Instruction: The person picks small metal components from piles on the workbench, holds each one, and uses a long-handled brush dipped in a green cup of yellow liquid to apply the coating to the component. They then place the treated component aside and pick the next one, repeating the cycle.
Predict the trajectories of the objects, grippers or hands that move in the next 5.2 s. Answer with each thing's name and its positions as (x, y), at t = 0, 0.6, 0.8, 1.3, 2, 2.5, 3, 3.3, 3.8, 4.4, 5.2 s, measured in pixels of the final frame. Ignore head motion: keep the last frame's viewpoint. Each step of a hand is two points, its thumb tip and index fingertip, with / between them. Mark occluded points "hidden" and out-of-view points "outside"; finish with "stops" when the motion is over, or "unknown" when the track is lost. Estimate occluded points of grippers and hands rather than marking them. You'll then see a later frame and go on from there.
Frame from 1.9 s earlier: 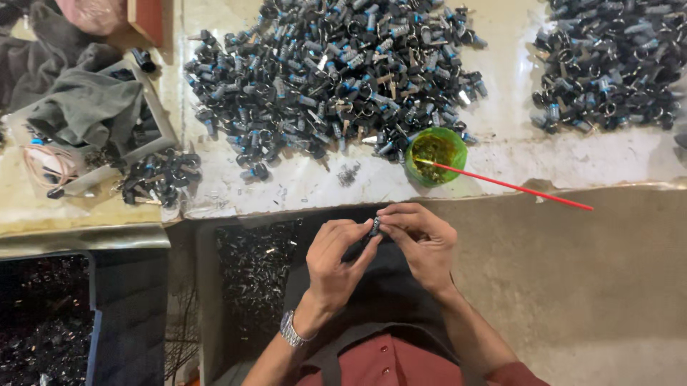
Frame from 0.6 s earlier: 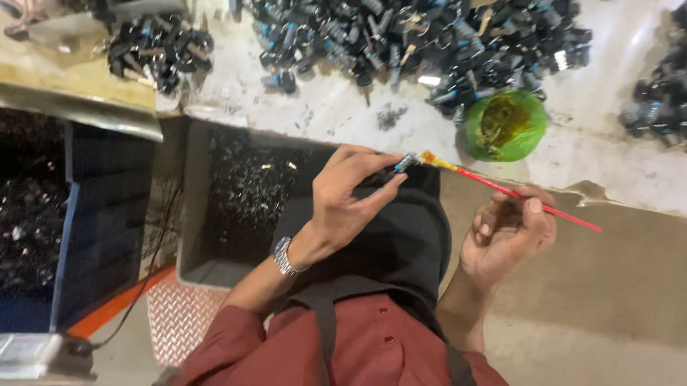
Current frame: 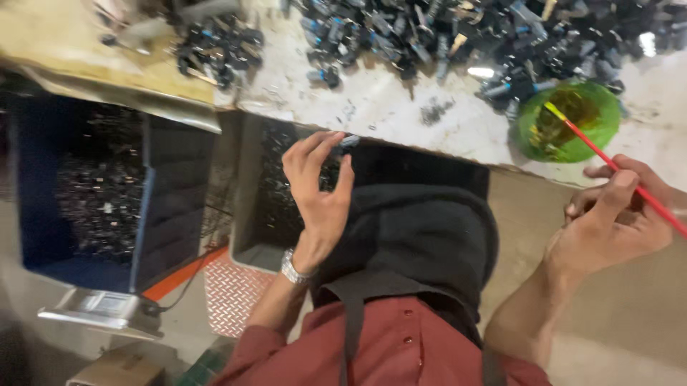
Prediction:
red long-handled brush: (620, 172) (641, 189) (641, 189) (641, 189) (641, 189) (579, 204) (625, 165) (616, 178) stops
grey-blue lock cylinder with keys: (323, 77) (310, 99) (279, 142) (440, 175) (449, 177) (457, 166) (376, 154) hidden hidden hidden hidden
black-headed key set: hidden (317, 59) (317, 59) (317, 59) (317, 59) (317, 59) (317, 59) (317, 59) (336, 84) (347, 86) (347, 100)
left hand: (346, 160)/(338, 139) (311, 114)/(300, 103) (290, 139)/(283, 133) (434, 191)/(432, 163) (441, 192)/(441, 167) (450, 182)/(449, 155) (379, 164)/(373, 146) (358, 104)/(347, 82) (348, 100)/(338, 93) (347, 102)/(343, 84) (344, 111)/(343, 92)
right hand: (634, 186)/(629, 175) (399, 162)/(407, 126) (388, 156)/(392, 115) (459, 183)/(461, 175) (614, 202)/(633, 190) (639, 226)/(610, 214) (686, 207)/(652, 195) (579, 185)/(564, 189) (417, 159)/(431, 125) (464, 137)/(463, 127) (448, 133)/(452, 124)

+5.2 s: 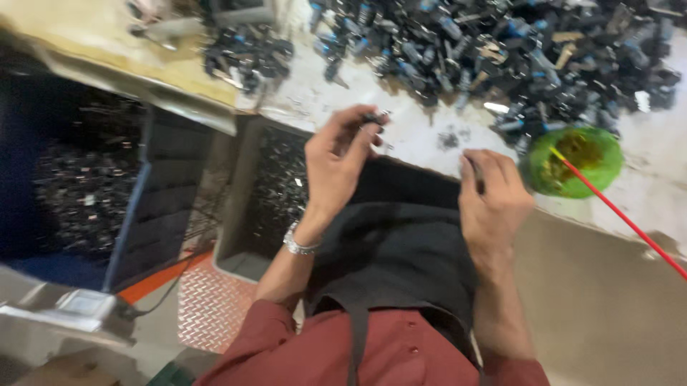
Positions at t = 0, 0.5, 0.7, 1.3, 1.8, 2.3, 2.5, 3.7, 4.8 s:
black-headed key set: (375, 121) (279, 51) hidden hidden hidden hidden hidden hidden hidden
grey-blue lock cylinder with keys: hidden hidden hidden (366, 102) (450, 210) (455, 218) (448, 206) (356, 173) hidden
grey-blue lock cylinder with keys: hidden hidden hidden hidden (361, 64) (361, 64) (361, 64) (361, 64) (407, 163)
left hand: (371, 131)/(371, 113) (280, 70)/(280, 42) (320, 51)/(317, 32) (367, 114)/(361, 101) (436, 200)/(451, 205) (440, 218)/(445, 214) (439, 205)/(449, 204) (363, 179)/(359, 172) (396, 164)/(421, 155)
right hand: (465, 163)/(471, 154) (438, 196)/(444, 188) (447, 194)/(452, 188) (452, 206)/(456, 199) (464, 206)/(472, 202) (475, 217)/(488, 216) (626, 239)/(631, 227) (576, 219)/(569, 228) (480, 160)/(483, 155)

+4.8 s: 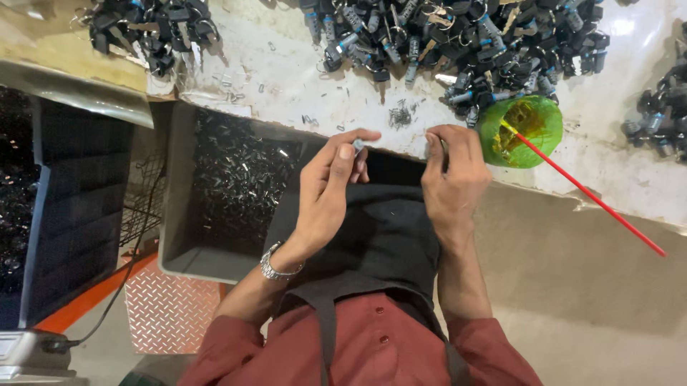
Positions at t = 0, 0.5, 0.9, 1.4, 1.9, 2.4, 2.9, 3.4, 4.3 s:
red long-handled brush: (583, 188) (583, 188) (583, 188) (583, 188) (583, 188) (553, 209) (562, 221) (573, 187) (573, 187)
grey-blue lock cylinder with keys: (359, 146) (375, 149) (377, 153) (409, 180) (415, 187) (424, 173) (412, 175) hidden hidden
grey-blue lock cylinder with keys: (342, 46) (342, 46) (342, 46) (342, 46) (342, 46) (342, 46) (342, 46) (372, 104) (420, 201)
left hand: (347, 147)/(373, 135) (371, 166)/(372, 136) (376, 167)/(376, 139) (404, 194)/(403, 170) (408, 199)/(408, 176) (419, 186)/(419, 161) (409, 187)/(405, 162) (342, 67)/(330, 35) (404, 193)/(417, 205)
right hand: (431, 134)/(434, 129) (399, 156)/(416, 128) (422, 147)/(430, 142) (420, 177)/(431, 174) (464, 175)/(469, 185) (567, 227)/(552, 214) (593, 245)/(576, 223) (469, 184)/(470, 185) (434, 198)/(441, 195)

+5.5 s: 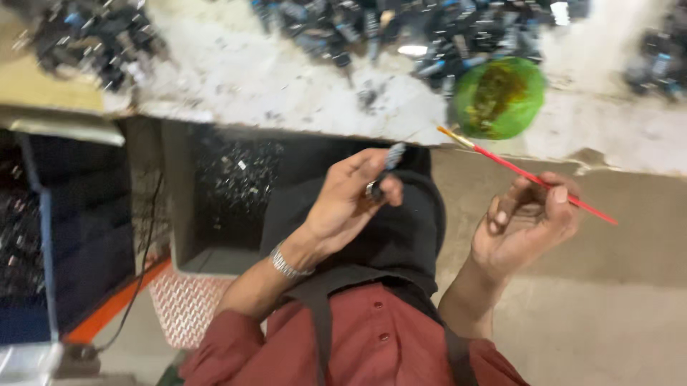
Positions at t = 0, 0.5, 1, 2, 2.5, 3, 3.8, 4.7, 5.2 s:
red long-handled brush: (527, 175) (477, 180) (511, 185) (558, 153) (558, 153) (558, 153) (558, 153) (558, 153) (569, 175)
grey-blue lock cylinder with keys: (309, 43) (309, 43) (309, 43) (302, 91) (369, 150) (391, 167) (394, 169) (412, 179) (412, 163)
left hand: (375, 160)/(396, 160) (373, 157)/(394, 166) (368, 158)/(386, 171) (306, 107)/(295, 85) (360, 159)/(364, 139) (385, 177)/(376, 161) (387, 180)/(383, 167) (397, 185)/(415, 156) (403, 177)/(404, 151)
right hand: (570, 193)/(551, 179) (507, 196)/(495, 186) (540, 202)/(531, 191) (371, 150)/(386, 106) (403, 156)/(401, 147) (402, 173)/(404, 165) (407, 175)/(409, 164) (414, 179)/(416, 168) (597, 191)/(579, 180)

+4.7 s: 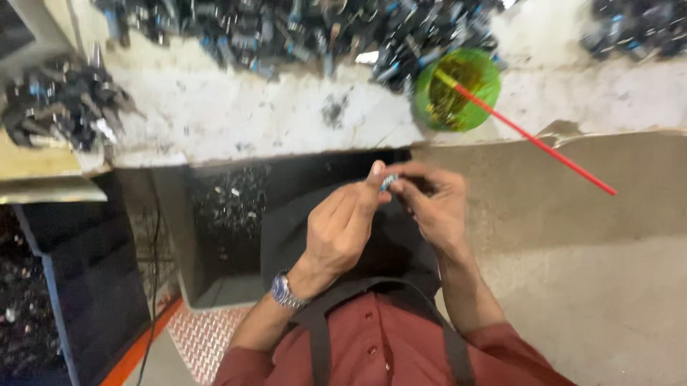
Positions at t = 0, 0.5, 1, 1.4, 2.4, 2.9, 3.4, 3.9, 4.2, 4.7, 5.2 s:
red long-handled brush: (526, 133) (540, 153) (492, 172) (493, 169) (533, 124) (533, 124) (533, 124) (533, 124) (560, 145) (502, 167) (515, 121)
grey-blue lock cylinder with keys: (389, 182) (384, 168) (376, 161) (374, 161) hidden hidden hidden hidden hidden hidden hidden
grey-blue lock cylinder with keys: (261, 70) (261, 70) (261, 70) (261, 70) (230, 102) (356, 162) (367, 175) (359, 171) (354, 163) (377, 161) (271, 173)
left hand: (374, 191)/(383, 161) (378, 182)/(374, 157) (376, 173)/(363, 155) (372, 177)/(358, 161) (230, 109)/(228, 90) (354, 177)/(340, 152) (366, 189)/(354, 173) (359, 181)/(349, 157) (354, 176)/(344, 155) (371, 177)/(361, 154) (284, 187)/(275, 166)
right hand: (394, 180)/(394, 169) (571, 163)/(553, 155) (534, 179)/(514, 173) (535, 173)/(514, 174) (348, 158)/(351, 130) (381, 164)/(377, 153) (381, 173)/(385, 168) (536, 134)/(537, 124) (566, 137)/(543, 138) (546, 171)/(519, 172) (550, 131)/(529, 127)

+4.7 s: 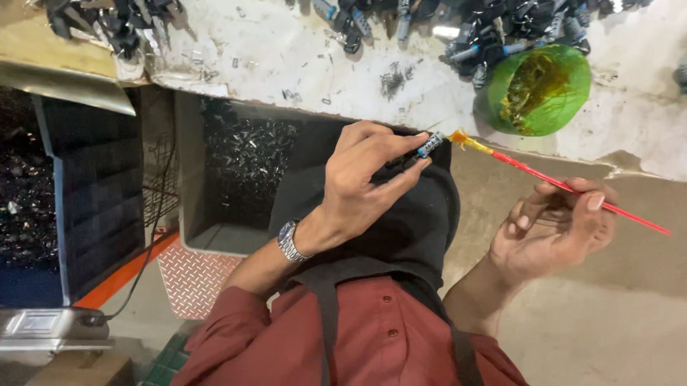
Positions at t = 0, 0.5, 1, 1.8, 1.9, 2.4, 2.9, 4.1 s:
red long-handled brush: (559, 184) (590, 139) (612, 151) (612, 151) (612, 151) (612, 151) (606, 159) (616, 156)
grey-blue lock cylinder with keys: (430, 145) (314, 131) hidden hidden hidden hidden hidden hidden
grey-blue lock cylinder with keys: (325, 9) (325, 9) (324, 39) (368, 121) (369, 123) (407, 150) (416, 160) hidden
left hand: (418, 161)/(418, 133) (323, 149)/(321, 124) (311, 56)/(306, 35) (367, 142)/(368, 107) (368, 142)/(368, 109) (398, 166)/(395, 143) (413, 174)/(410, 146) (345, 35)/outside
right hand: (603, 201)/(571, 194) (621, 159)/(594, 150) (390, 146)/(403, 114) (412, 104)/(416, 95) (420, 111)/(425, 101) (421, 153)/(427, 147) (608, 164)/(592, 157) (400, 146)/(428, 106)

